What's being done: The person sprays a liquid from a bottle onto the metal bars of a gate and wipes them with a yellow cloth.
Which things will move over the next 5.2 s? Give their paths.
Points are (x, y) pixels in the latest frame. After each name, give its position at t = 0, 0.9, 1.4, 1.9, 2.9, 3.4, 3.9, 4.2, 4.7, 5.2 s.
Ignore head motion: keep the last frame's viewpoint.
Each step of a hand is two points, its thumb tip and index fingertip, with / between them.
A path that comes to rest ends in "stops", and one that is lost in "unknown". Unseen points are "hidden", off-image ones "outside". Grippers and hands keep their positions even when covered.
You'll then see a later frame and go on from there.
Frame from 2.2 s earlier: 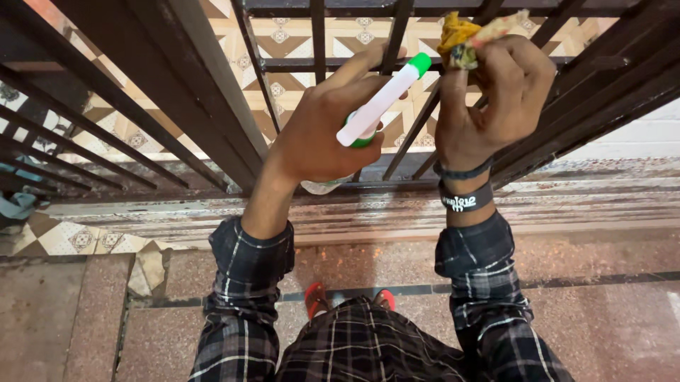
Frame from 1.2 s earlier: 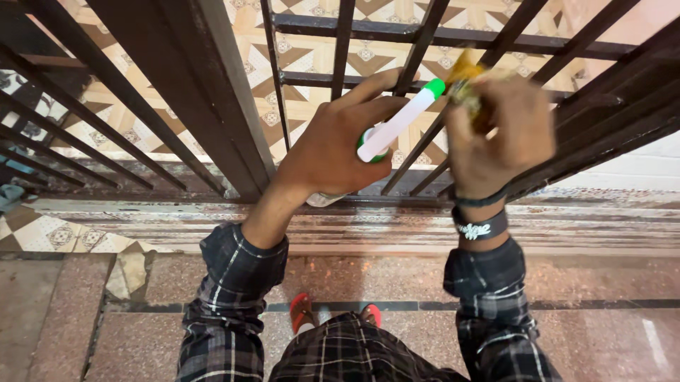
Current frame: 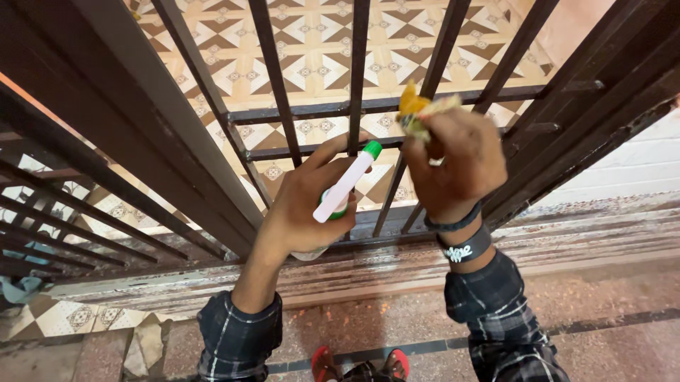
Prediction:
yellow patterned cloth: (419, 110) (468, 123) (473, 116) (481, 88) (548, 94) (517, 118) (507, 137) (511, 134) (473, 135) (465, 142)
right hand: (422, 123)/(430, 116) (467, 148)/(481, 138) (472, 130)/(482, 122) (476, 111)/(487, 102) (550, 104)/(555, 107) (523, 116)/(525, 135) (515, 135)/(521, 138) (503, 141)/(512, 142) (466, 151)/(478, 137) (460, 156)/(467, 146)

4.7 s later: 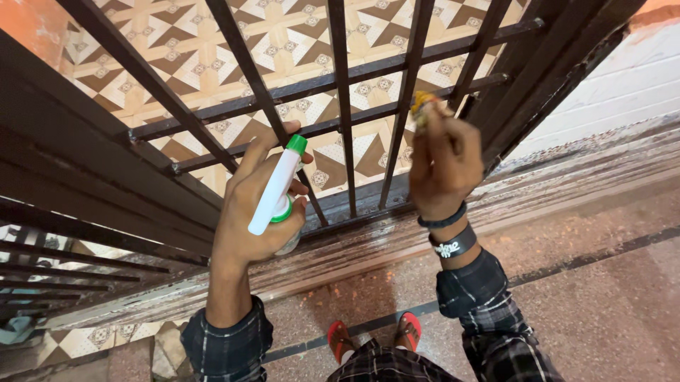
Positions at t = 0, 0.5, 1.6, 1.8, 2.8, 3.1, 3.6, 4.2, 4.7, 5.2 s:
yellow patterned cloth: (424, 106) (418, 115) (421, 81) (437, 92) (469, 98) (477, 91) (473, 100) (455, 105) (457, 114) (460, 113)
right hand: (421, 124)/(429, 108) (416, 130)/(419, 119) (415, 116)/(429, 83) (420, 126)/(423, 94) (472, 112)/(481, 72) (486, 114)/(489, 73) (484, 106)/(490, 71) (447, 103)/(468, 83) (456, 110)/(471, 101) (463, 108)/(471, 103)

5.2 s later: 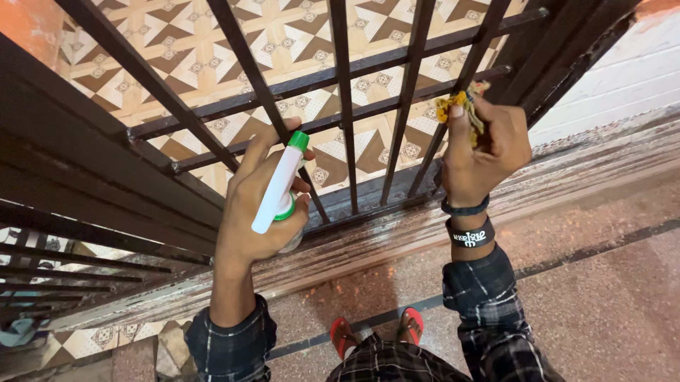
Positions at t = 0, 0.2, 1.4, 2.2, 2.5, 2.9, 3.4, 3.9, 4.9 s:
yellow patterned cloth: (460, 106) (482, 60) (432, 52) (394, 74) (383, 70) (385, 85) (395, 84) (376, 78) (365, 67)
right hand: (463, 101)/(471, 96) (485, 64)/(502, 47) (429, 44)/(443, 43) (374, 109)/(366, 78) (373, 92)/(359, 58) (368, 99)/(367, 85) (387, 92)/(394, 73) (369, 95)/(369, 75) (378, 66)/(370, 38)

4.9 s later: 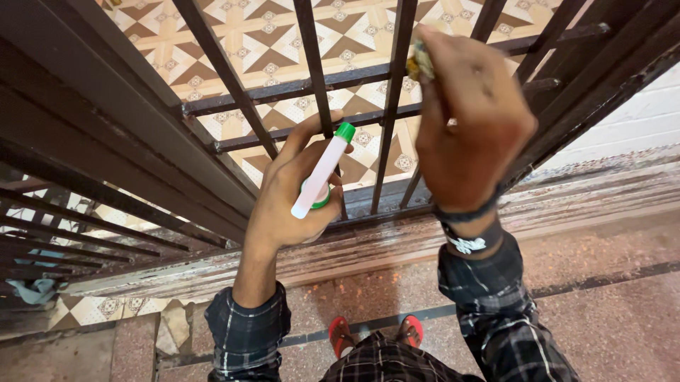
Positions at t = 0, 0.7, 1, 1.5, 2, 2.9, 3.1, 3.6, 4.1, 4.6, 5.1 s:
yellow patterned cloth: (420, 60) (416, 67) (462, 81) (451, 83) (436, 74) (425, 79) (428, 89) (449, 106) (462, 83) (471, 67) (467, 82)
right hand: (432, 61)/(432, 31) (423, 79)/(420, 50) (477, 80)/(475, 54) (446, 90)/(459, 51) (434, 79)/(425, 42) (452, 81)/(443, 81) (447, 90)/(439, 93) (449, 95)/(450, 109) (458, 87)/(470, 91) (493, 75)/(490, 65) (492, 90)/(489, 87)

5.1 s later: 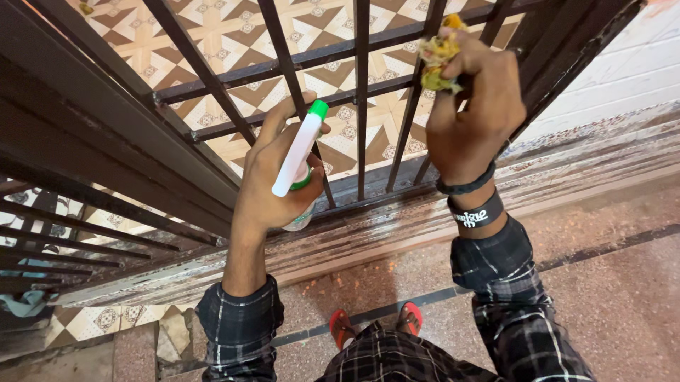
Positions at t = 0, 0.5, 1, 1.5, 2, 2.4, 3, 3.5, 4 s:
yellow patterned cloth: (441, 56) (454, 54) (445, 58) (462, 43) (428, 102) (428, 108) (439, 99) (431, 95) (455, 99)
right hand: (466, 63)/(463, 59) (464, 59)/(472, 38) (467, 55)/(471, 28) (473, 53)/(477, 26) (434, 99)/(442, 78) (435, 115)/(434, 94) (444, 100)/(454, 77) (438, 92)/(445, 80) (466, 96)/(467, 79)

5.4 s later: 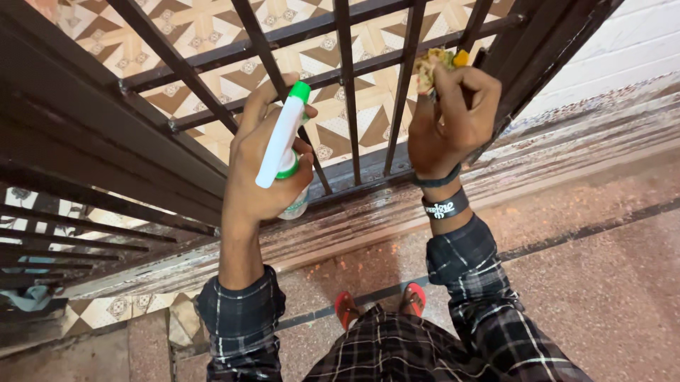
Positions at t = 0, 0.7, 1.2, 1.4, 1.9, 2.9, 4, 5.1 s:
yellow patterned cloth: (437, 68) (450, 64) (451, 67) (448, 65) (450, 69) (433, 73) (433, 78) (404, 108)
right hand: (433, 78)/(438, 61) (446, 73)/(451, 54) (437, 76)/(446, 58) (441, 75)/(451, 52) (434, 77)/(444, 59) (425, 75)/(433, 56) (422, 72)/(426, 66) (390, 114)/(404, 101)

